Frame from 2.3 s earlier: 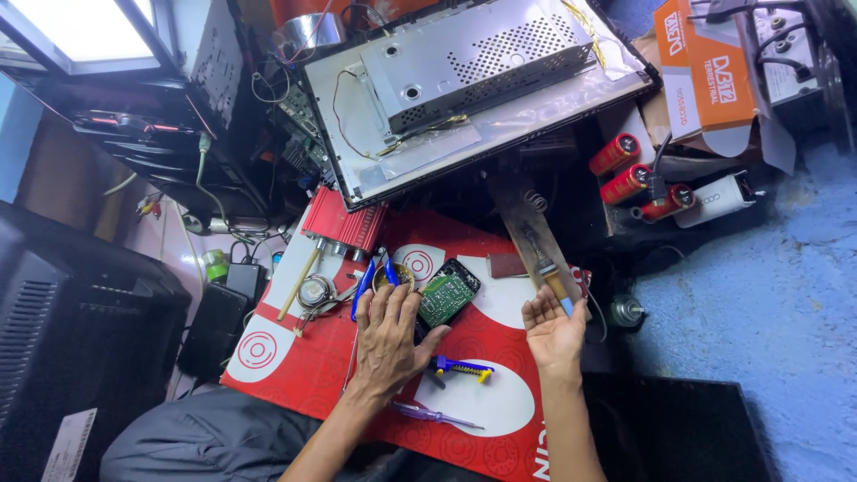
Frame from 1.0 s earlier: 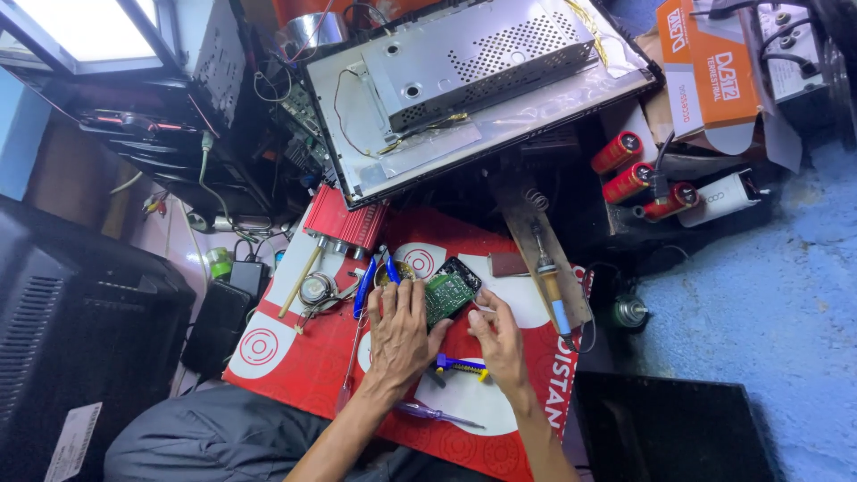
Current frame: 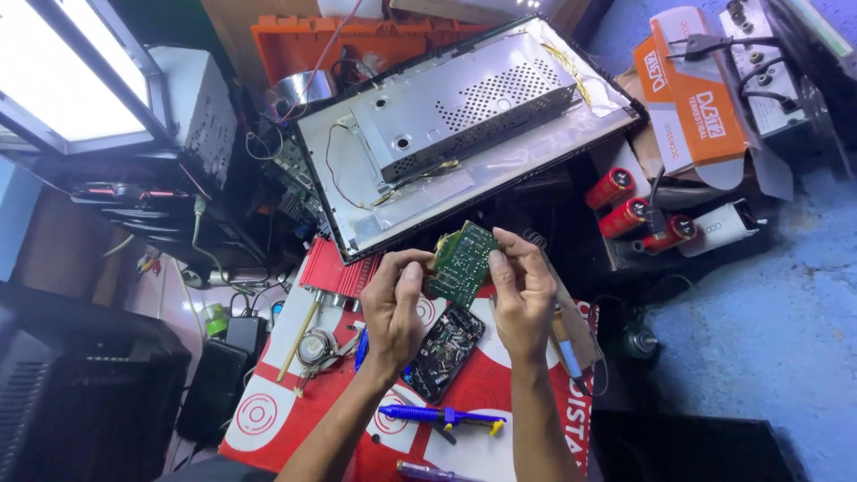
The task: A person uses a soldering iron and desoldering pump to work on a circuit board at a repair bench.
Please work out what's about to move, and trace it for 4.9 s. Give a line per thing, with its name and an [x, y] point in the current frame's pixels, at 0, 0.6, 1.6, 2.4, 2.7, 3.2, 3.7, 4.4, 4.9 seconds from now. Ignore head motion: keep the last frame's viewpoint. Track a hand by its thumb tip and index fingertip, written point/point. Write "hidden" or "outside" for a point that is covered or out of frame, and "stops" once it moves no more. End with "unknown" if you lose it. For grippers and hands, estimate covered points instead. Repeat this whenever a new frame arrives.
small green and tan circuit board with yellow transformer: [462, 264] [470, 262] [474, 267] [508, 248] [523, 241] [530, 234] [546, 249] [539, 235] [571, 239]
translucent purple tester screwdriver: [435, 474] [435, 474] [435, 474] [441, 321] [480, 197] [506, 202] [539, 236] [504, 207] [517, 236]
left hand: [413, 263]/[432, 257] [452, 279]/[463, 264] [402, 372]/[408, 368] [403, 352]/[418, 316] [499, 247]/[488, 207] [522, 242]/[528, 217] [530, 258]/[539, 226] [525, 244]/[544, 217] [521, 259]/[558, 241]
right hand: [496, 254]/[499, 233] [454, 313]/[496, 222] [457, 313]/[485, 225] [489, 297]/[520, 210] [504, 294]/[534, 202] [506, 283]/[533, 198] [521, 300]/[537, 213] [498, 285]/[561, 204] [603, 246]/[562, 203]

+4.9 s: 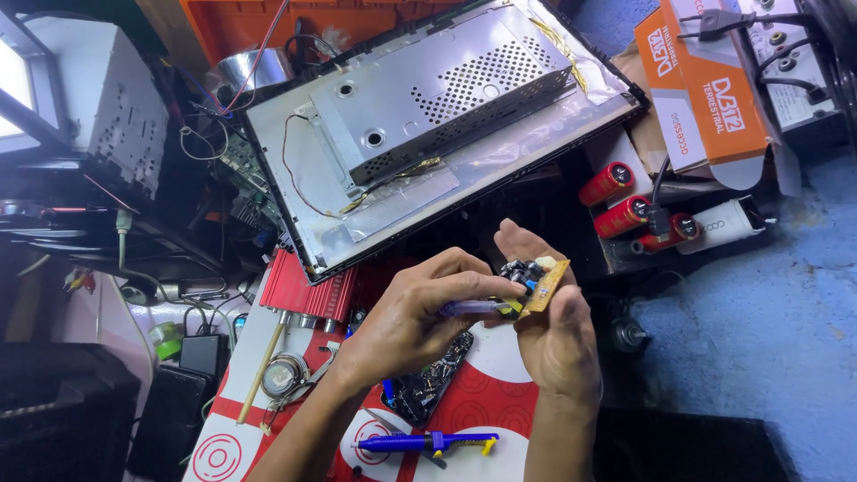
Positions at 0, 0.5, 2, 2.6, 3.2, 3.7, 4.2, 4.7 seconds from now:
small green and tan circuit board with yellow transformer: [534, 285] [530, 290] [529, 291] [554, 266] [568, 279] [563, 284] [561, 293] [563, 298]
translucent purple tester screwdriver: [470, 308] [460, 271] [449, 274] [480, 280] [490, 302] [500, 317] stops
left hand: [480, 309]/[519, 292] [499, 292]/[491, 292] [509, 305]/[491, 294] [490, 297]/[472, 272] [482, 324]/[485, 292] [454, 335]/[490, 299] [471, 327]/[495, 291] [464, 323]/[489, 299]
right hand: [572, 293]/[520, 234] [547, 293]/[529, 262] [545, 310]/[539, 250] [624, 274]/[578, 251] [616, 286]/[587, 244] [606, 297]/[582, 241] [603, 308]/[580, 266] [584, 310]/[575, 290]

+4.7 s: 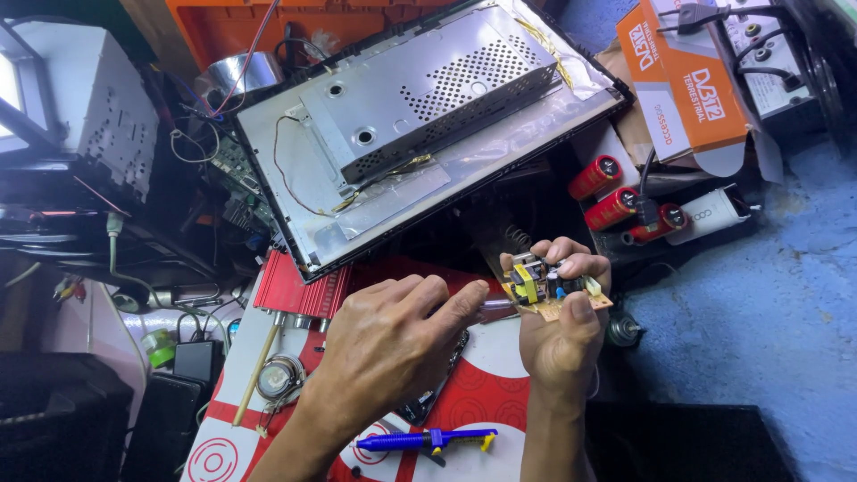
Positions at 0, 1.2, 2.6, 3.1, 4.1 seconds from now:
small green and tan circuit board with yellow transformer: [554, 287] [573, 279] [544, 278] [555, 273] [557, 274]
translucent purple tester screwdriver: [495, 305] [513, 298] [493, 302] [503, 296] [502, 293]
left hand: [457, 314]/[481, 289] [461, 315]/[498, 281] [452, 308]/[479, 271] stops
right hand: [575, 297]/[566, 278] [611, 294]/[594, 274] [614, 280]/[566, 255] [618, 286]/[580, 259] [615, 286]/[582, 261]

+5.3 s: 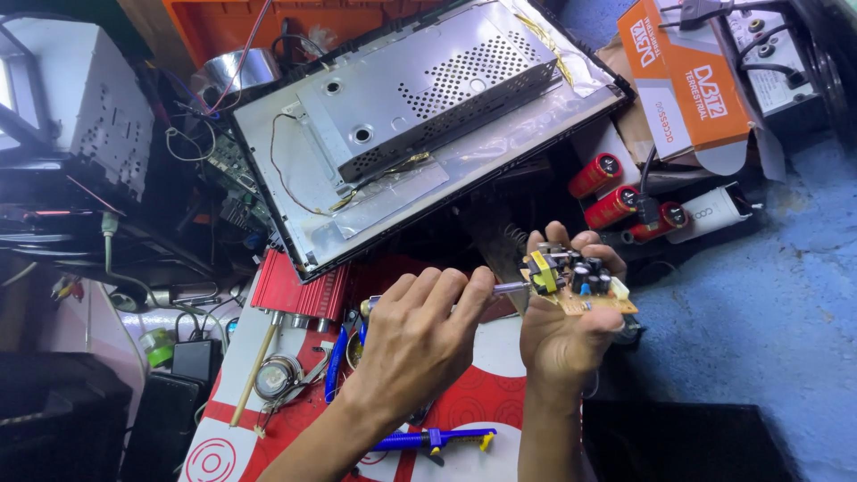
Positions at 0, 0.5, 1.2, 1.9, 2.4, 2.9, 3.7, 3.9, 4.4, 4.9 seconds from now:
small green and tan circuit board with yellow transformer: [576, 281] [553, 276] [546, 284] [545, 286] [548, 285] [519, 280] [509, 290] [513, 292] [519, 304] [520, 306]
translucent purple tester screwdriver: [505, 288] [497, 294] [481, 286] [483, 291] [468, 302] [435, 281] [415, 249] [426, 245] [436, 252] [438, 254]
left hand: [471, 288]/[485, 275] [466, 288]/[475, 275] [468, 298]/[471, 282] [460, 318]/[470, 289] [514, 314]/[514, 258] [498, 293]/[508, 240] [477, 293]/[489, 257] [477, 286]/[503, 249] [481, 284]/[515, 252] [481, 288]/[518, 254]
right hand: [613, 325]/[593, 256] [591, 276]/[552, 252] [563, 272]/[553, 263] [549, 274]/[552, 258] [572, 269]/[533, 230] [530, 342]/[539, 221] [493, 349]/[527, 234] [483, 353]/[556, 240] [484, 354]/[573, 252] [485, 355]/[574, 254]

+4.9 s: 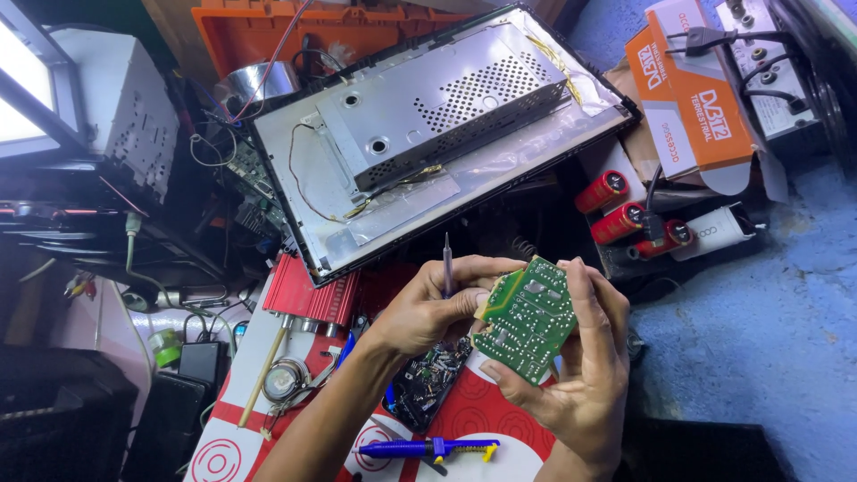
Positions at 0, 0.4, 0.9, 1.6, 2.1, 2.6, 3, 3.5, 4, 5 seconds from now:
translucent purple tester screwdriver: [447, 266] [442, 267] [446, 270] [452, 272] [451, 272] [436, 296] [444, 331] [448, 334] [448, 332] [452, 338]
left hand: [489, 301]/[525, 268] [484, 300]/[516, 270] [490, 300]/[523, 273] [493, 305]/[527, 279] [493, 303]/[525, 276] [500, 315]/[516, 280] [516, 351]/[527, 299] [513, 346]/[529, 301] [511, 345]/[525, 298] [509, 346]/[524, 305]
right hand: [491, 366]/[580, 270] [492, 368]/[580, 272] [490, 372]/[587, 278] [484, 384]/[597, 276] [490, 384]/[595, 274] [487, 373]/[553, 264] [493, 388]/[544, 273] [491, 385]/[547, 272] [496, 374]/[545, 271] [494, 370]/[542, 274]

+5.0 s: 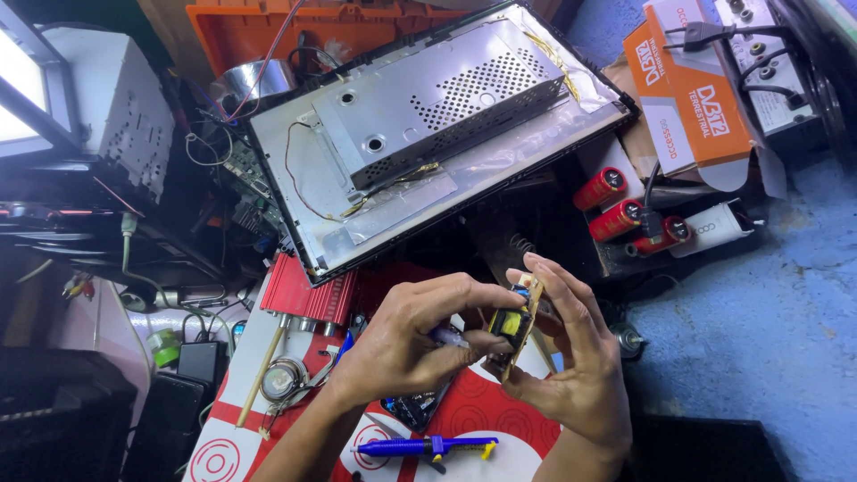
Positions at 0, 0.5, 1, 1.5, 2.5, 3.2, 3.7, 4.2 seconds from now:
small green and tan circuit board with yellow transformer: [514, 325] [514, 328] [513, 331] [515, 336] [564, 293] stops
translucent purple tester screwdriver: [449, 337] [443, 340] [445, 324] [450, 334] [532, 318] [535, 327] [535, 327] [535, 319]
left hand: [506, 345]/[521, 303] [506, 341]/[513, 304] [507, 340]/[514, 286] [514, 345]/[511, 305] [504, 331]/[518, 311] [501, 335]/[524, 315] [500, 344]/[522, 315] [498, 338]/[522, 306]
right hand: [492, 369]/[539, 273] [487, 376]/[544, 276] [497, 409]/[526, 271] [514, 417]/[515, 278] [507, 329]/[619, 265] [510, 328]/[618, 273] [512, 331]/[616, 271] [513, 324]/[618, 271]

